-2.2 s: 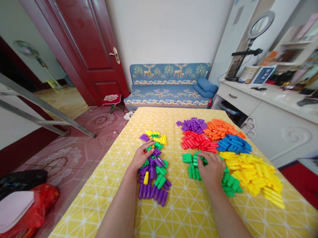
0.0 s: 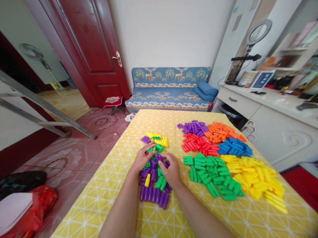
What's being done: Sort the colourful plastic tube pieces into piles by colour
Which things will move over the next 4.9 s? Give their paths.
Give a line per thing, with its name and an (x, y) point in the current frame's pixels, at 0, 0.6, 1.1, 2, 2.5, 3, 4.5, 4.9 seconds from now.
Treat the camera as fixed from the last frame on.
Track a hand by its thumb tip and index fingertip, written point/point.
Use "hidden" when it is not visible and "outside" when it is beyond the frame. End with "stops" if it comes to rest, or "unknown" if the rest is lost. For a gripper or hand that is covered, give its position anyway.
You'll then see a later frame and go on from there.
purple tube piece: (160, 157) (164, 155) (194, 135) (200, 127) hidden hidden hidden hidden
left hand: (156, 151)/(157, 145) (156, 151)/(157, 145) (156, 151)/(157, 145) (155, 151)/(156, 144) (155, 151)/(157, 144) (145, 145)/(149, 143) (158, 149)/(157, 144) (150, 146)/(150, 143)
right hand: (161, 161)/(160, 157) (168, 156)/(168, 152) (197, 136)/(199, 134) (200, 125)/(200, 124) (183, 135)/(184, 130) (164, 164)/(165, 154) (165, 160)/(166, 157) (168, 160)/(168, 157)

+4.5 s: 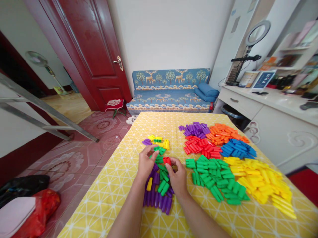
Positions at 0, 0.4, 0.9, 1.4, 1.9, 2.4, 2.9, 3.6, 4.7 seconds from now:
red tube piece: (167, 161) (169, 161) (184, 145) (199, 140) (198, 140) hidden hidden hidden hidden
purple tube piece: (166, 169) (166, 169) (166, 169) (166, 169) (168, 171) (168, 160) (168, 161) (170, 160) (176, 131)
left hand: (159, 152)/(159, 147) (151, 149)/(152, 146) (148, 149)/(148, 146) (149, 151)/(150, 147) (149, 152)/(150, 148) stops
right hand: (167, 163)/(168, 160) (170, 163)/(170, 159) (185, 148)/(187, 144) (203, 141)/(202, 139) (170, 174)/(168, 165) (176, 163)/(169, 155) (173, 165)/(167, 157) (170, 161)/(169, 158) (177, 132)/(176, 130)

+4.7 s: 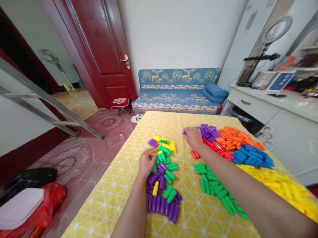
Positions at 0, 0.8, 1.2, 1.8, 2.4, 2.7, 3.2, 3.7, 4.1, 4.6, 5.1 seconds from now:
green tube piece: (172, 167) (172, 167) (171, 166) (180, 165) (182, 170) (185, 183) (230, 180) (240, 182) hidden hidden hidden
green tube piece: hidden hidden hidden hidden hidden (164, 161) (164, 160) (162, 161) (158, 159) (186, 178) (200, 178)
left hand: (156, 154)/(158, 150) (156, 154)/(158, 150) (157, 153)/(158, 151) (162, 155)/(164, 151) (165, 156)/(167, 158) (165, 157)/(166, 158) (165, 157)/(166, 158) (168, 162)/(168, 158) (166, 159)/(165, 157) (192, 178)/(188, 173) (182, 168)/(180, 168)
right hand: (184, 134)/(184, 132) (177, 141)/(176, 141) (170, 155)/(170, 152) (184, 166)/(183, 166) (185, 170)/(182, 169) (182, 186)/(182, 179) (217, 177)/(220, 173) (229, 175)/(231, 172) (184, 190)/(180, 184) (186, 188)/(192, 176) (201, 183)/(206, 174)

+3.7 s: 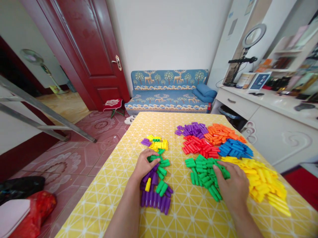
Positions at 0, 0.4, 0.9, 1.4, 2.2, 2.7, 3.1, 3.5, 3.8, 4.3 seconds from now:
green tube piece: (154, 159) (150, 157) (176, 172) (189, 171) (198, 176) (196, 178) hidden hidden hidden hidden
green tube piece: (165, 163) (165, 163) (165, 163) (165, 163) (165, 163) (165, 166) (170, 168) (170, 172) (170, 169) (170, 173)
green tube piece: hidden hidden hidden hidden hidden hidden (158, 163) (166, 163) (162, 162) (163, 163)
left hand: (160, 159)/(159, 156) (157, 157)/(157, 154) (181, 171)/(177, 167) (172, 163)/(170, 163) (158, 163)/(161, 155) (158, 165)/(161, 164) (164, 164)/(164, 162) (171, 167)/(172, 163) (165, 160)/(163, 161) (160, 159)/(158, 153)
right hand: (214, 166)/(216, 163) (174, 183)/(170, 178) (176, 181)/(181, 169) (190, 176)/(193, 166) (197, 177)/(194, 172) (170, 176)/(163, 161) (169, 169)/(168, 165) (171, 167)/(168, 164) (168, 170)/(167, 165) (168, 174)/(166, 166)

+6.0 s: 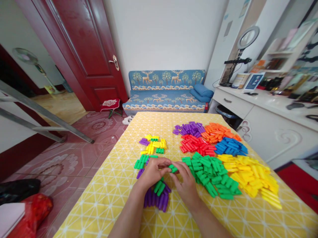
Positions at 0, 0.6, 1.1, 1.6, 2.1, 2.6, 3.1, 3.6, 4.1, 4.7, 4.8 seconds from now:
green tube piece: (173, 169) (174, 167) (173, 170) (186, 156) stops
green tube piece: (165, 162) (165, 162) (165, 162) (165, 162) (165, 162) (165, 161) (170, 170) (171, 170) (197, 158) stops
left hand: (171, 170)/(173, 166) (173, 169)/(172, 165) (168, 163)/(168, 161) (160, 163)/(162, 157) (159, 164)/(162, 158) (155, 164)/(160, 158) (153, 166)/(160, 155) (156, 158)/(156, 152) (157, 158)/(158, 156) stops
right hand: (173, 173)/(171, 163) (174, 172)/(173, 162) (174, 172)/(170, 164) (185, 157)/(186, 153) (188, 156)/(187, 154) (166, 169)/(159, 162) (169, 166)/(167, 165) (170, 171)/(168, 167) (196, 158)/(196, 155) stops

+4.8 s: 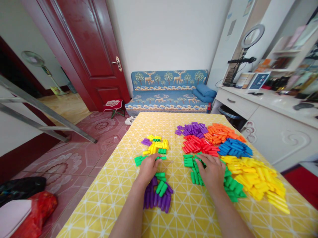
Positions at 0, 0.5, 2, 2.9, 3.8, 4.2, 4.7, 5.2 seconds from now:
green tube piece: (162, 158) (164, 161) (165, 162) (169, 161) (174, 163) (172, 165) (172, 164) (168, 166)
green tube piece: (139, 161) (139, 161) (139, 161) (138, 158) (171, 160) (179, 159) (174, 160) hidden
green tube piece: hidden (145, 159) (145, 159) (145, 159) (162, 160) (158, 157) (168, 159) (166, 164)
left hand: (160, 159)/(162, 157) (162, 161)/(164, 161) (163, 163)/(167, 160) (142, 156)/(139, 151) (168, 165)/(169, 157) (160, 159)/(161, 153) (167, 161)/(169, 157) (165, 160)/(167, 155)
right hand: (198, 159)/(197, 156) (169, 166)/(165, 157) (169, 165)/(168, 162) (171, 163)/(169, 162) (172, 163)/(171, 160) (177, 160)/(177, 157) (170, 164)/(170, 155) (167, 168)/(164, 157)

